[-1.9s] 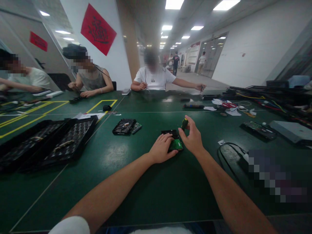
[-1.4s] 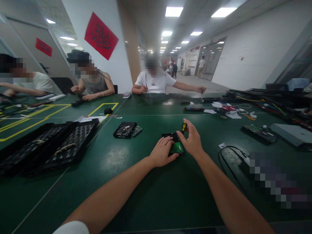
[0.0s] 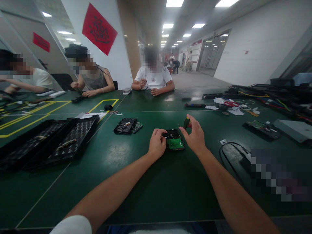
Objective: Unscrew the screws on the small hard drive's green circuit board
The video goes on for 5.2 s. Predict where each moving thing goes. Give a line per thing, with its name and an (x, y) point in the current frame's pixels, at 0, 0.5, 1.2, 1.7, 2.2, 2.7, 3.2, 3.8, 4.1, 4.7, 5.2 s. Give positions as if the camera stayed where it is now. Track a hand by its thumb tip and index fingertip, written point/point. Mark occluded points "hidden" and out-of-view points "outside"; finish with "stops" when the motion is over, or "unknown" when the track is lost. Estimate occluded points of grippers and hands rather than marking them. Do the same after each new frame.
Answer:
left hand: (162, 137)/(167, 132) (167, 136)/(169, 135) (175, 141)/(171, 138) (181, 149)/(177, 138) (182, 151)/(176, 138) stops

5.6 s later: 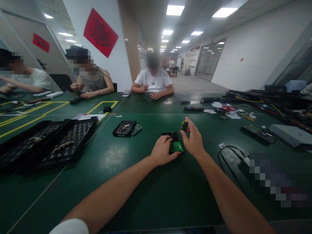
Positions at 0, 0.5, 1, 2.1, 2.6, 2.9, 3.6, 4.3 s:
right hand: (182, 131)/(186, 118) (183, 130)/(187, 118) (181, 132)/(187, 117) (182, 131)/(187, 117) (185, 125)/(185, 119) (187, 122)/(184, 121) (185, 122)/(180, 124) (187, 122)/(184, 124)

